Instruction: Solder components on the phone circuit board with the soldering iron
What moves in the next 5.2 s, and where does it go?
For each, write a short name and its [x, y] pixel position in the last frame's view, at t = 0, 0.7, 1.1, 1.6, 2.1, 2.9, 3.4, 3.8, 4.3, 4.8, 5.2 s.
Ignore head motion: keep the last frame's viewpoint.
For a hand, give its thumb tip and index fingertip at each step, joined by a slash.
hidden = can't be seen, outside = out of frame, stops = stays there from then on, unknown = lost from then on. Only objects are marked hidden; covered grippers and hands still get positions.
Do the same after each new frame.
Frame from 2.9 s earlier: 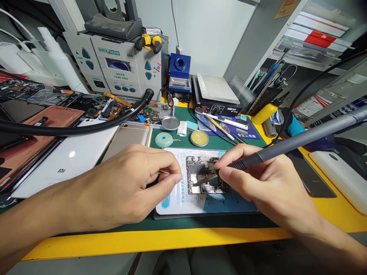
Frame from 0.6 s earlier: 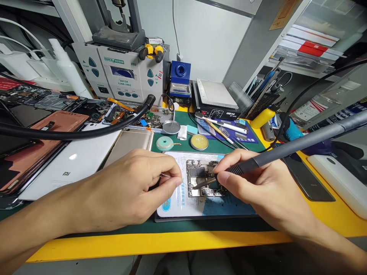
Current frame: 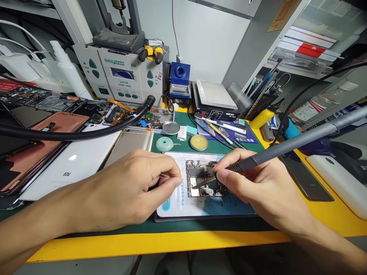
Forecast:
gray soldering iron: [258, 159] [264, 154] [267, 159] [266, 160] [275, 154] [268, 159] stops
left hand: [173, 174]/[169, 195] [174, 173]/[169, 194] [174, 173]/[169, 194] [175, 173]/[173, 192] [174, 166]/[176, 184] [177, 161]/[177, 179] stops
right hand: [209, 180]/[220, 180] [203, 167]/[232, 177] [201, 170]/[232, 179] [198, 168]/[231, 180] [218, 163]/[231, 164] [211, 167]/[224, 165] stops

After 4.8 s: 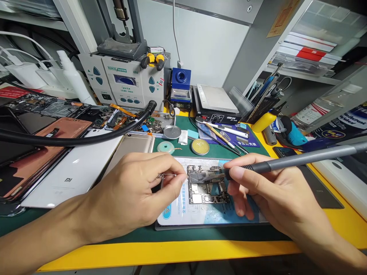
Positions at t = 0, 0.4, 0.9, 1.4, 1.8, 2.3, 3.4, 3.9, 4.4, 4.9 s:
gray soldering iron: [270, 166] [270, 166] [269, 166] [269, 165] [269, 166] [269, 165] [278, 183] [278, 201] [277, 206] [284, 225]
left hand: [177, 168]/[177, 186] [177, 169]/[178, 187] [176, 168]/[178, 186] [177, 169]/[179, 187] [179, 171]/[181, 189] [178, 169]/[181, 188] [176, 167]/[179, 186] [176, 169]/[178, 185] [177, 170]/[180, 186] [180, 168]/[182, 179]
right hand: [211, 175]/[226, 173] [211, 175]/[225, 172] [210, 176]/[224, 172] [211, 176]/[225, 174] [210, 176]/[224, 174] [210, 177]/[224, 174] [214, 186]/[229, 185] [220, 192]/[222, 198] [222, 197]/[219, 203] [235, 209]/[234, 212]

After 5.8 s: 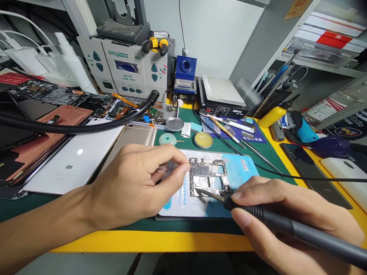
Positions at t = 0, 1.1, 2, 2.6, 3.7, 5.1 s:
gray soldering iron: [286, 226] [285, 227] [286, 226] [286, 225] [297, 196] [286, 212]
right hand: [236, 206]/[233, 208] [232, 209]/[231, 212] [234, 207]/[233, 211] [237, 206]/[235, 208] [222, 182]/[255, 199] [230, 194]/[235, 202]

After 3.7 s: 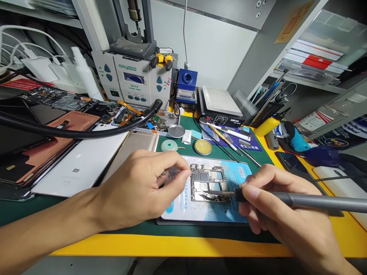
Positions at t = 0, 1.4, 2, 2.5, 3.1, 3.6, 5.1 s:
gray soldering iron: [287, 200] [278, 215] [279, 217] [280, 220] [281, 224] [286, 224] [257, 140]
thin coiled solder wire: [166, 173] [166, 173] [166, 173] [165, 173] [165, 173] [166, 173] [159, 164]
left hand: [183, 169]/[185, 181] [184, 169]/[186, 181] [183, 168]/[185, 180] [184, 169]/[184, 181] [184, 169]/[185, 180] [184, 169]/[185, 180] [183, 159]/[186, 152]
right hand: [221, 187]/[251, 203] [228, 199]/[233, 207] [228, 200]/[231, 208] [230, 203]/[232, 211] [232, 207]/[233, 214] [232, 206]/[241, 214] [224, 132]/[217, 136]

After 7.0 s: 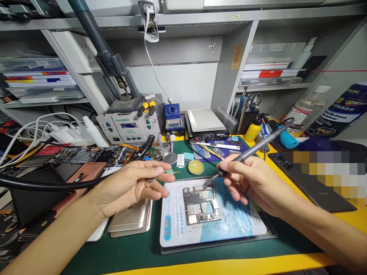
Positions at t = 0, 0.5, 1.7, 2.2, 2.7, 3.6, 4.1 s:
gray soldering iron: [247, 154] [248, 156] [246, 158] [246, 159] [245, 160] [246, 161] [240, 177]
thin coiled solder wire: [150, 181] [148, 189] hidden hidden hidden [155, 191] [155, 211]
left hand: [169, 175]/[168, 168] [175, 173]/[168, 186] [178, 186]/[172, 197] [178, 189]/[163, 208] [179, 195]/[160, 214] [183, 204]/[166, 215] [174, 224]/[162, 232]
right hand: [208, 173]/[224, 173] [209, 176]/[224, 176] [208, 177]/[224, 179] [208, 177]/[222, 178] [207, 178]/[223, 180] [208, 182]/[224, 184] [196, 196]/[219, 197]

